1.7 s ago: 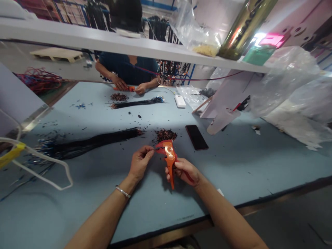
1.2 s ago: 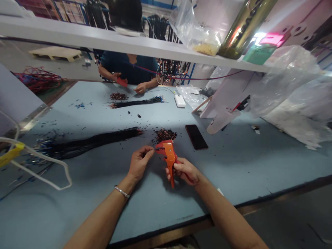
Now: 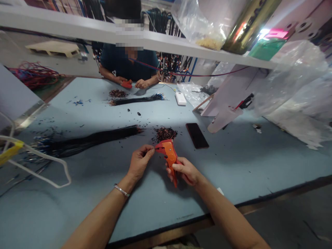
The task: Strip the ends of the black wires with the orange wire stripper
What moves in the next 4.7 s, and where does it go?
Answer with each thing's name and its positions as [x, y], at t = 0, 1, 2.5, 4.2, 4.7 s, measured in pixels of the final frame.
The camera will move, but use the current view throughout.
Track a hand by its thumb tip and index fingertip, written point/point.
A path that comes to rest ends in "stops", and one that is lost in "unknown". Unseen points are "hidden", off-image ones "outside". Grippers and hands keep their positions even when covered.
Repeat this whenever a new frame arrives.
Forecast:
orange wire stripper: [171, 155] [171, 155] [176, 150] [162, 153] [169, 144]
thin black wire: [156, 148] [156, 148] [155, 145] [153, 157] [156, 146]
left hand: [155, 149]/[155, 152] [155, 149]/[154, 152] [153, 147]/[152, 150] [165, 156]/[162, 155] [159, 149]/[159, 149]
right hand: [172, 166]/[167, 166] [171, 166]/[168, 167] [174, 161]/[169, 157] [170, 163]/[167, 155] [169, 157]/[169, 151]

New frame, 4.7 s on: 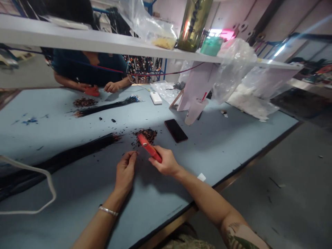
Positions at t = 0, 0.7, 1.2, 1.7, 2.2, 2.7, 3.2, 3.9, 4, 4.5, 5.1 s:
orange wire stripper: [148, 147] [152, 155] stops
left hand: [139, 154]/[140, 154] [130, 153]/[132, 153] [133, 155]/[134, 156] [133, 155]/[134, 156] [135, 155]/[135, 156] [134, 155]/[135, 157] [134, 156]/[137, 156] [134, 155]/[137, 156] [134, 155]/[137, 156] [135, 156]/[137, 158] [136, 156]/[137, 159]
right hand: [151, 159]/[150, 154] [154, 168]/[148, 164] [153, 171]/[147, 167] [154, 171]/[147, 168] [153, 171]/[147, 169] [151, 171]/[149, 170] [151, 170]/[149, 170] [150, 170]/[150, 170] [150, 169]/[150, 169] [149, 168]/[154, 170] [150, 168]/[154, 172]

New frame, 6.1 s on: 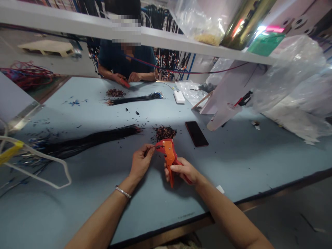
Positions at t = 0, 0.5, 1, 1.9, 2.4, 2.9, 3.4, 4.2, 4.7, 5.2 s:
orange wire stripper: [170, 154] [170, 154] [171, 154] [172, 155] [172, 155] [171, 155] [171, 154] [176, 149] [162, 161] [163, 157]
left hand: [155, 148]/[156, 150] [155, 149]/[157, 150] [155, 149]/[157, 150] [155, 150]/[157, 152] [154, 150]/[157, 152] [154, 150]/[156, 153] [154, 149]/[156, 152] [153, 149]/[153, 153] [160, 154]/[159, 154] [162, 158]/[162, 158]
right hand: [170, 167]/[166, 167] [170, 166]/[166, 167] [170, 167]/[168, 168] [172, 167]/[168, 168] [172, 167]/[169, 169] [170, 166]/[170, 169] [170, 164]/[171, 168] [173, 164]/[169, 159] [168, 166]/[165, 153] [170, 163]/[167, 149]

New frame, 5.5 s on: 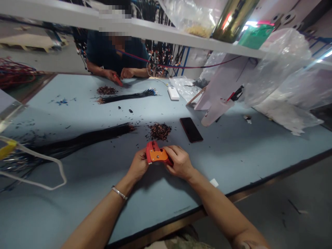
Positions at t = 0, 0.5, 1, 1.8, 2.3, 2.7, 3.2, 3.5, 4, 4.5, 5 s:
orange wire stripper: [158, 155] [158, 157] [158, 153] [167, 149] [164, 151] stops
left hand: [161, 156]/[158, 158] [162, 158]/[159, 161] [160, 155]/[159, 157] [146, 144]/[148, 146] [148, 145]/[149, 146] [149, 146]/[149, 149] stops
right hand: [165, 161]/[161, 149] [165, 163]/[161, 152] [167, 163]/[163, 157] [168, 160]/[161, 157] [166, 166]/[159, 162] [166, 164]/[159, 160] [166, 166]/[159, 162] [165, 165]/[159, 162] [165, 163]/[161, 163] [164, 163]/[163, 165] [164, 161]/[166, 164]

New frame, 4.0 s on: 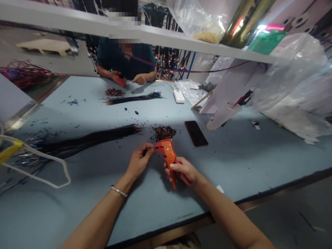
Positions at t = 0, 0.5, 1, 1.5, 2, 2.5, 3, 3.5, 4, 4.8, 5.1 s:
orange wire stripper: [170, 154] [170, 155] [170, 153] [172, 151] [173, 150] [161, 162] [162, 158] [162, 156] [172, 146] [171, 154] [171, 154]
left hand: [154, 148]/[154, 152] [154, 149]/[154, 151] [154, 149]/[154, 151] [152, 146]/[151, 146] [154, 149]/[154, 150] [160, 155]/[158, 153] [166, 159]/[163, 161] [167, 159]/[158, 163] [158, 149]/[158, 149] [155, 147]/[153, 144] [155, 146]/[153, 147]
right hand: [170, 166]/[165, 166] [168, 166]/[167, 168] [168, 164]/[170, 167] [172, 163]/[166, 161] [171, 166]/[167, 162] [167, 167]/[165, 154] [169, 165]/[166, 151] [169, 163]/[167, 157] [169, 160]/[168, 155] [173, 165]/[165, 163] [173, 166]/[165, 164]

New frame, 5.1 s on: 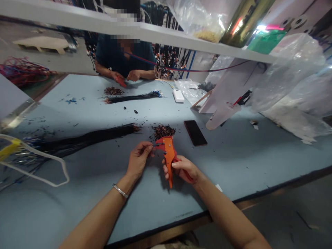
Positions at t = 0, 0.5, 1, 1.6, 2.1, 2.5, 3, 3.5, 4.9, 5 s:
orange wire stripper: [170, 153] [169, 153] [170, 153] [170, 153] [170, 152] [170, 151] [174, 148] [159, 159] stops
left hand: [154, 145]/[152, 147] [153, 145]/[151, 146] [154, 146]/[153, 148] [155, 146]/[153, 148] [154, 146]/[152, 149] [152, 144]/[151, 148] [151, 143]/[150, 150] [152, 145]/[151, 149] [162, 155]/[158, 156] [163, 156]/[158, 159]
right hand: [172, 165]/[164, 163] [171, 165]/[165, 164] [171, 164]/[166, 165] [169, 163]/[168, 167] [170, 161]/[169, 164] [171, 163]/[164, 161] [170, 162]/[169, 159] [167, 166]/[164, 155] [166, 163]/[164, 150] [167, 163]/[164, 150]

